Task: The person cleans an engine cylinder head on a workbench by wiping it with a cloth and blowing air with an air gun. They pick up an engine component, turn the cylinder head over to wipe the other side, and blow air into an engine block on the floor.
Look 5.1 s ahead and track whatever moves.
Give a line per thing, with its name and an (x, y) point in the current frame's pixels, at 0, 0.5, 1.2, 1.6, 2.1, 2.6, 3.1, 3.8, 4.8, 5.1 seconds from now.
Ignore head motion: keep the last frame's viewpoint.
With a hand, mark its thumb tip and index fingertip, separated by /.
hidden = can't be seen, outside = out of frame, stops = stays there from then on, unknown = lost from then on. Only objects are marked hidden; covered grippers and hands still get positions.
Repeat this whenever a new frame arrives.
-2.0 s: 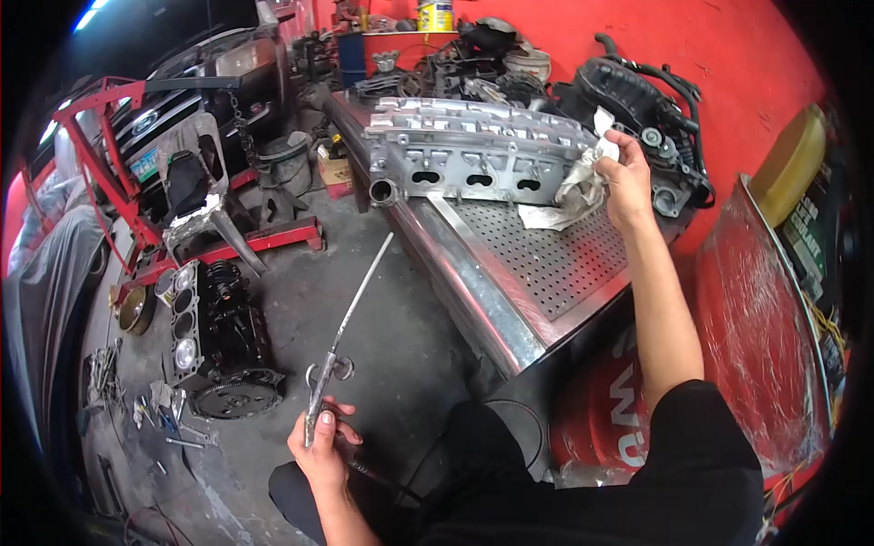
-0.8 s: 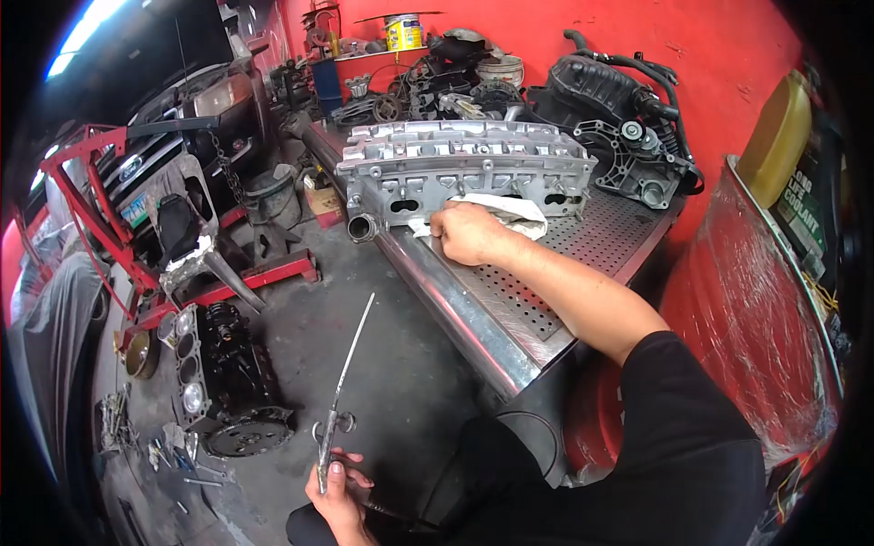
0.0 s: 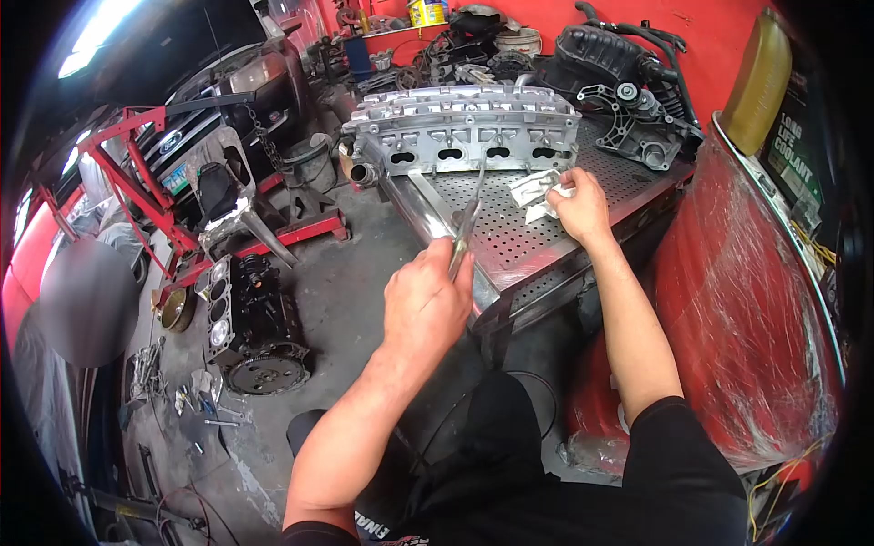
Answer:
long-nozzle air blow gun: (467, 224) (476, 218) (466, 207) (458, 152) (440, 141) (280, 316) (324, 320) (311, 291) (299, 228) (334, 184)
white cloth rag: (538, 192) (543, 188) (539, 193) (553, 282) (625, 495) (503, 168) (490, 186) (504, 177) (477, 185) (493, 180)
left hand: (466, 257)/(452, 255) (476, 243)/(457, 247) (470, 243)/(457, 244) (459, 170)/(448, 181) (436, 160)/(428, 169) (253, 348)/(262, 350) (299, 353)/(308, 353) (276, 322)/(291, 332) (249, 243)/(265, 265) (292, 181)/(303, 207)
right hand: (557, 194)/(566, 180) (566, 196)/(570, 176) (539, 200)/(567, 176) (572, 312)/(574, 327) (644, 463)/(645, 443) (496, 202)/(488, 183) (489, 174)/(481, 167) (504, 190)/(502, 186) (484, 174)/(479, 169) (499, 183)/(490, 183)

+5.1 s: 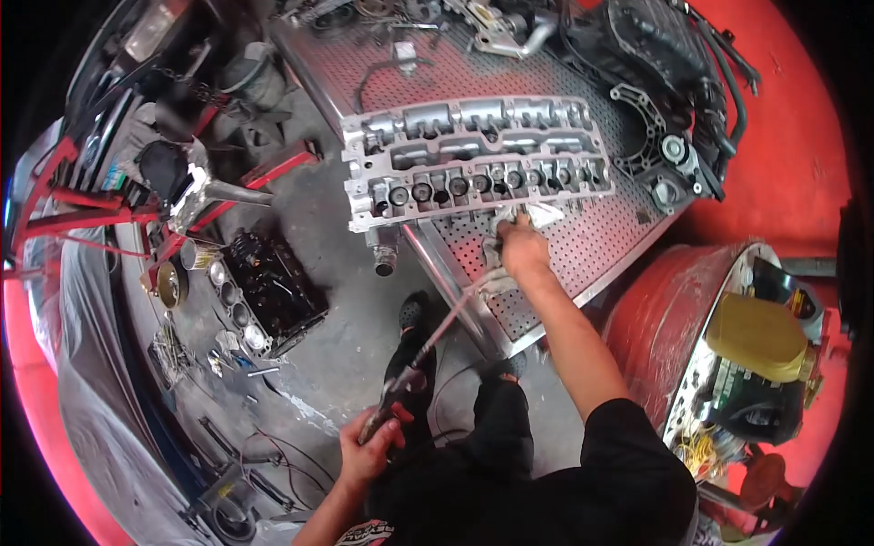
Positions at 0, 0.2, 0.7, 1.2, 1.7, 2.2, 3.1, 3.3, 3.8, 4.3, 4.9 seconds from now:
long-nozzle air blow gun: (407, 379) (404, 369) (507, 336) (519, 333) (503, 311) (411, 399) (423, 397) (427, 413) (483, 320) (479, 303) (406, 398)
white cloth rag: (508, 235) (503, 238) (551, 399) (538, 444) (538, 425) (520, 219) (514, 229) (525, 260) (576, 259) (559, 297) (512, 241)
left hand: (400, 424)/(404, 416) (396, 408)/(397, 395) (505, 367)/(493, 356) (517, 361)/(509, 355) (502, 337)/(491, 334) (412, 437)/(405, 426) (416, 434)/(415, 424) (425, 450)/(424, 440) (483, 351)/(473, 340) (476, 332)/(470, 331) (398, 433)/(398, 421)
right hand: (514, 245)/(504, 235) (510, 239)/(505, 232) (561, 410)/(562, 408) (548, 447)/(551, 443) (546, 425)/(550, 411) (505, 235)/(506, 211) (507, 218)/(504, 209) (529, 252)/(531, 250) (608, 254)/(597, 239) (578, 274)/(579, 268) (504, 223)/(510, 206)

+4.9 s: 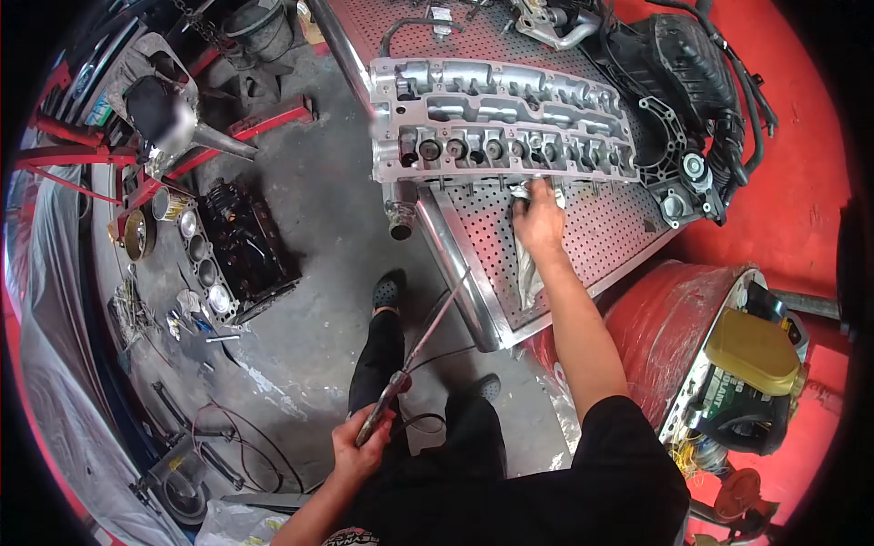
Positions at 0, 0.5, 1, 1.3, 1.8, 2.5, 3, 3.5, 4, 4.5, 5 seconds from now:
long-nozzle air blow gun: (397, 384) (407, 372) (406, 371) (490, 336) (568, 280) (546, 284) (467, 330) (526, 290) (567, 262) (566, 261) (562, 271)
white cloth rag: (527, 225) (543, 247) (550, 228) (562, 269) (572, 304) (607, 264) (574, 195) (591, 232) (563, 391) (570, 407) (595, 312)
left hand: (386, 423)/(386, 409) (397, 414)/(397, 399) (395, 419)/(396, 405) (467, 382)/(468, 357) (563, 314)/(555, 307) (538, 321)/(530, 309) (447, 368)/(445, 350) (513, 330)/(508, 316) (568, 290)/(557, 294) (561, 290)/(550, 296) (558, 306)/(549, 306)
right hand: (522, 205)/(531, 189) (566, 232)/(578, 225) (528, 216)/(534, 183) (575, 255)/(577, 245) (580, 314)/(590, 301) (622, 267)/(615, 256) (569, 190)/(580, 180) (599, 243)/(592, 230) (571, 401)/(564, 389) (575, 407)/(567, 401) (610, 318)/(602, 308)

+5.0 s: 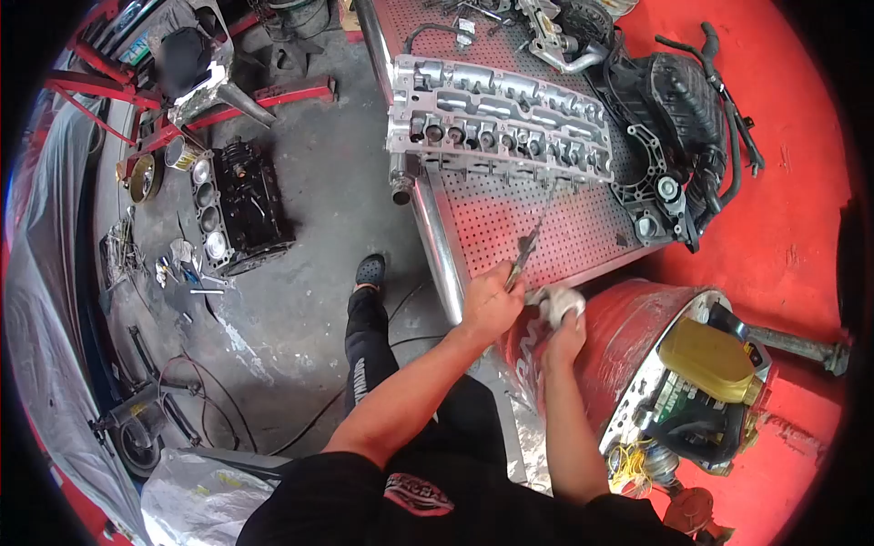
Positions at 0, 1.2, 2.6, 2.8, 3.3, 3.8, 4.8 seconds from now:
long-nozzle air blow gun: (526, 248) (435, 314) (550, 248) (559, 249) (562, 258) (545, 251) (613, 251)
white cloth rag: (557, 303) (551, 219) (607, 188) (589, 187) (565, 264) (583, 270) (553, 230)
left hand: (519, 279)/(511, 278) (424, 352)/(426, 341) (532, 284)/(533, 259) (544, 281)/(544, 259) (542, 299)/(544, 276) (536, 288)/(537, 264) (600, 275)/(601, 243)
right hand: (570, 310)/(564, 301) (572, 225)/(559, 216) (617, 195)/(620, 182) (589, 193)/(588, 184) (568, 274)/(570, 264) (607, 277)/(597, 268) (577, 226)/(573, 223)

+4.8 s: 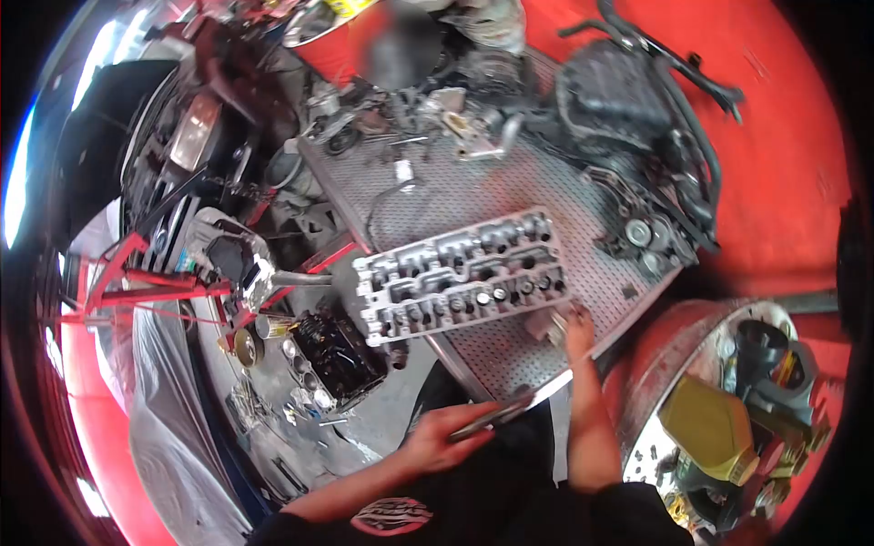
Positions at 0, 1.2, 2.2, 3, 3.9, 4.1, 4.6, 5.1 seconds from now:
long-nozzle air blow gun: (508, 407) (534, 398) (517, 413) (526, 423) (529, 411) (527, 406) (531, 406) (534, 409)
white cloth rag: (550, 324) (509, 382) (500, 398) (512, 411) (512, 400) stops
aluminium engine housing with pipe: (468, 127) (468, 130) (430, 127) (434, 88) (441, 119) (441, 120) (464, 141) (465, 155)
left hand: (486, 436)/(493, 406) (456, 121)/(460, 133) (407, 121)/(417, 123) (396, 86)/(412, 87) (404, 115)/(429, 115) (415, 113)/(429, 120) (445, 134)/(449, 141) (446, 148)/(458, 151)
right hand: (571, 310)/(570, 305) (534, 394)/(537, 388) (523, 401)/(520, 402) (534, 416)/(530, 418) (539, 397)/(533, 405) stops

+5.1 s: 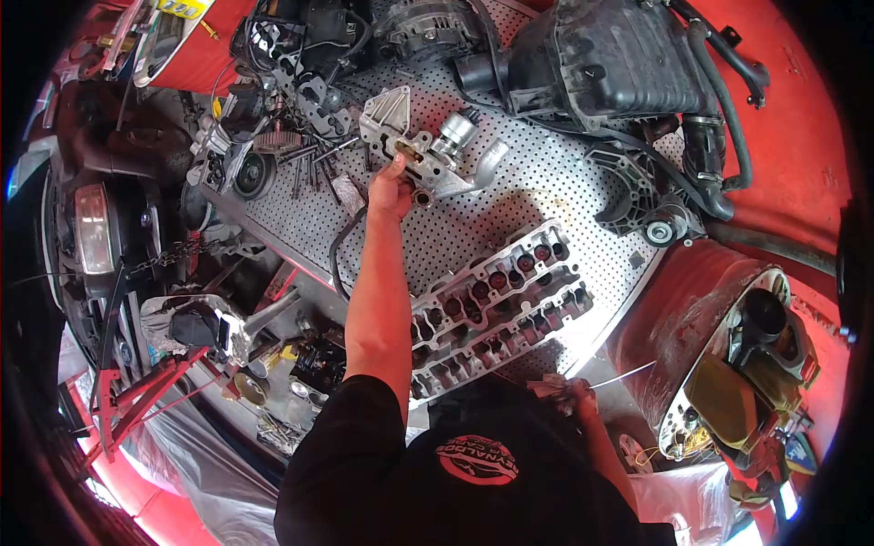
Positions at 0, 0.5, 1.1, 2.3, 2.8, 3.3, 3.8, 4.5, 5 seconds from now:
long-nozzle air blow gun: (571, 393) (570, 390) (572, 385) (567, 348) (575, 445) (593, 459) (606, 418) (591, 450) (580, 451)
white cloth rag: (550, 388) (551, 385) (552, 386) (570, 345) (562, 438) (562, 428) (580, 411) (593, 412) (610, 384)
aluminium engine housing with pipe: (421, 152) (434, 147) (446, 146) stops
left hand: (396, 154)/(410, 149) (413, 147)/(417, 150) (402, 262)/(369, 245) (395, 362)/(383, 345) (577, 481)/(560, 449) (587, 478)/(573, 473) (599, 432)/(586, 437) (592, 464)/(578, 463) (582, 464)/(573, 462)
right hand: (575, 381)/(567, 384) (576, 379)/(567, 379) (574, 378)/(565, 377) (580, 333)/(575, 312) (578, 428)/(561, 430) (579, 406)/(563, 422) (590, 394)/(581, 401) (595, 410)/(591, 409) (617, 377)/(610, 376)

